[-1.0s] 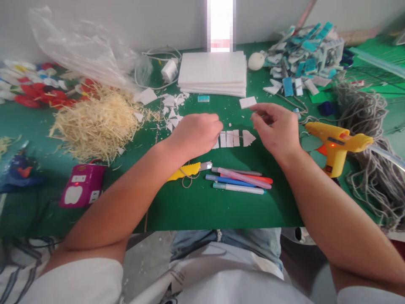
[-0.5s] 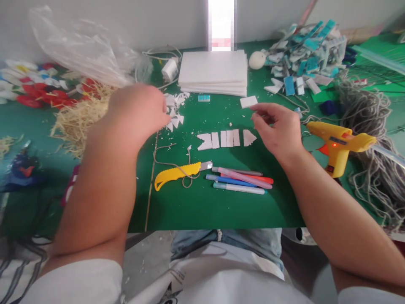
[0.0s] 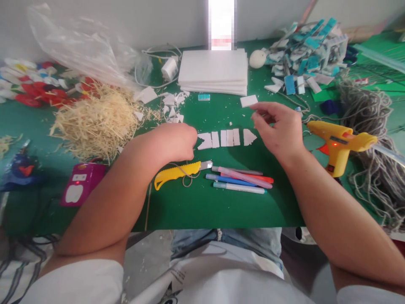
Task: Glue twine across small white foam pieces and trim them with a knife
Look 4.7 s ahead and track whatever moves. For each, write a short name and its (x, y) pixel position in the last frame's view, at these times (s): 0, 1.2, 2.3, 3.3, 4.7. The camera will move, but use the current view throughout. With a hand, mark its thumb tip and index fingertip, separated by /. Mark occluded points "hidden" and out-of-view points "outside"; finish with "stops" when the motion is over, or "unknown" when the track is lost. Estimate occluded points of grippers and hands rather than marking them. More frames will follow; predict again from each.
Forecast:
length of gray twine: (184, 173) (213, 157) (213, 128) (201, 145) (201, 134)
left hand: (178, 155)/(181, 159) (195, 163)/(184, 160) (197, 132)/(195, 136) (204, 145)/(176, 150) (207, 127)/(164, 136)
right hand: (253, 116)/(246, 109) (249, 142)/(240, 159) (251, 125)/(250, 124) (273, 106)/(270, 101) (234, 134)/(231, 130)

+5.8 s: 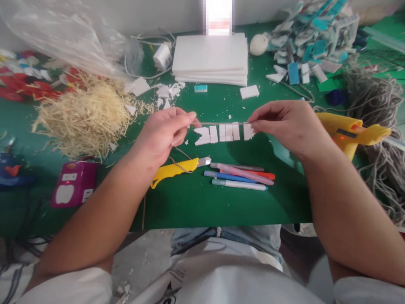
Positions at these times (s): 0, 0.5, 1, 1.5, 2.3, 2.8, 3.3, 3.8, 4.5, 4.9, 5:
yellow utility knife: (180, 168) (180, 168) (180, 168) (180, 168) hidden hidden (182, 167) (177, 167) (191, 174) (197, 172) (198, 171)
length of gray twine: (212, 123) (213, 131) (213, 132) (212, 132) (224, 153) (220, 146) (210, 150) (208, 152) (228, 151) stops
left hand: (202, 115)/(184, 127) (201, 129)/(188, 134) (200, 131)/(189, 135) (198, 132)/(191, 135) (212, 150)/(210, 153) (213, 144)/(215, 149) (171, 175)/(181, 164) (177, 186)/(181, 160) (193, 187)/(198, 166) (194, 181)/(201, 164) (194, 179)/(200, 162)
right hand: (251, 127)/(248, 125) (254, 127)/(250, 125) (252, 125)/(245, 123) (257, 123)/(246, 118) (239, 141)/(237, 143) (212, 159)/(222, 155) (227, 152)/(236, 152) (230, 144)/(239, 145) (227, 145)/(233, 146) (229, 146)/(232, 152) (230, 147)/(233, 154)

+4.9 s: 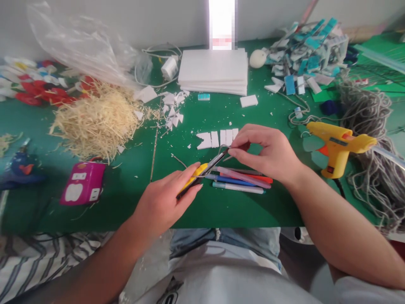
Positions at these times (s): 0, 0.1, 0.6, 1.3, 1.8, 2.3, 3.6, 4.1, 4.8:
yellow utility knife: (199, 174) (199, 173) (197, 174) (196, 186) (196, 175) (206, 153) (188, 131) (159, 142) (166, 171)
length of gray twine: (227, 157) (227, 158) (226, 157) (208, 185) (217, 174) (227, 158) (246, 135) (304, 134) (299, 130)
left hand: (196, 182)/(202, 167) (196, 181)/(201, 165) (196, 180)/(200, 167) (193, 189)/(201, 176) (193, 185)/(197, 168) (195, 158)/(203, 139) (189, 140)/(183, 118) (162, 146)/(158, 143) (163, 173)/(175, 153)
right hand: (229, 151)/(232, 156) (229, 151)/(232, 158) (223, 153)/(232, 154) (223, 168)/(218, 170) (215, 162)/(228, 162) (218, 148)/(233, 150) (259, 101)/(264, 117) outside outside

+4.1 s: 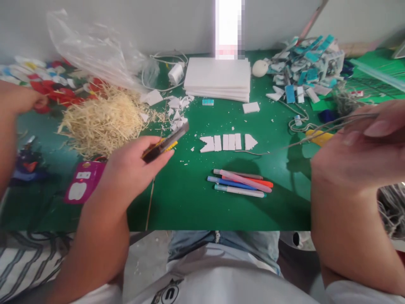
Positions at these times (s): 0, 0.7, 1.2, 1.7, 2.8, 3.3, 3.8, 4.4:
yellow utility knife: (165, 144) (169, 172) (192, 172) stops
length of gray twine: (304, 140) (299, 137) (294, 141) (288, 157) (283, 151) (284, 134) (277, 131) (256, 120)
left hand: (167, 148)/(163, 145) (167, 175)/(179, 155) (211, 168)/(218, 152) (254, 184)/(249, 191) (253, 181)/(253, 173) unknown
right hand: outside/(396, 103) outside/(395, 100) (362, 111)/(335, 127) (372, 106)/(349, 123) (369, 98)/(333, 115) (346, 90)/(327, 106) (291, 106)/(280, 115) (269, 113)/(269, 114)

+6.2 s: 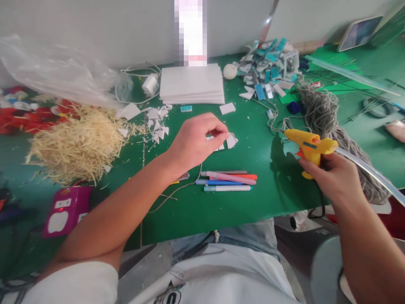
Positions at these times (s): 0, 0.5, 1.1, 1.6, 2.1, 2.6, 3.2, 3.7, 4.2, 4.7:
yellow hot glue gun: (311, 146) (330, 169) (265, 119) (254, 122) (257, 129) (260, 128) (258, 127) (256, 131) (250, 133) (244, 131)
length of gray twine: (201, 167) (201, 167) (207, 143) (216, 137) (218, 140) (222, 141) (224, 142) (226, 135) (226, 134) (227, 138)
left hand: (223, 133)/(224, 140) (218, 132)/(220, 138) (215, 135)/(218, 141) (207, 137)/(208, 146) (204, 140)/(206, 147) (215, 139)/(215, 141) (220, 137)/(219, 144) (221, 132)/(219, 142) (219, 131)/(217, 144) (218, 133)/(216, 145)
right hand: (294, 160)/(300, 159) (305, 176)/(303, 179) (256, 137)/(262, 138) (258, 141)/(260, 148) (256, 146)/(258, 159) (257, 144)/(261, 159) (254, 144)/(261, 159) (256, 147)/(264, 164) (252, 151)/(266, 165) (250, 147)/(265, 164)

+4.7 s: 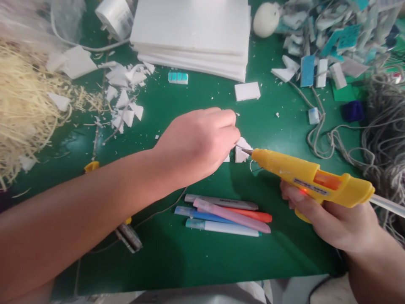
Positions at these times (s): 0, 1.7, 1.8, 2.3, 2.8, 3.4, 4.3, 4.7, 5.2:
yellow hot glue gun: (311, 180) hidden (328, 183) (326, 179) (312, 177) (314, 179) (315, 179) (321, 178) (351, 179)
left hand: (226, 137)/(219, 152) (223, 140)/(220, 152) (224, 140)/(220, 152) (225, 141)/(221, 153) (226, 141)/(222, 152) (234, 143)/(225, 151) (235, 151)/(253, 138) stops

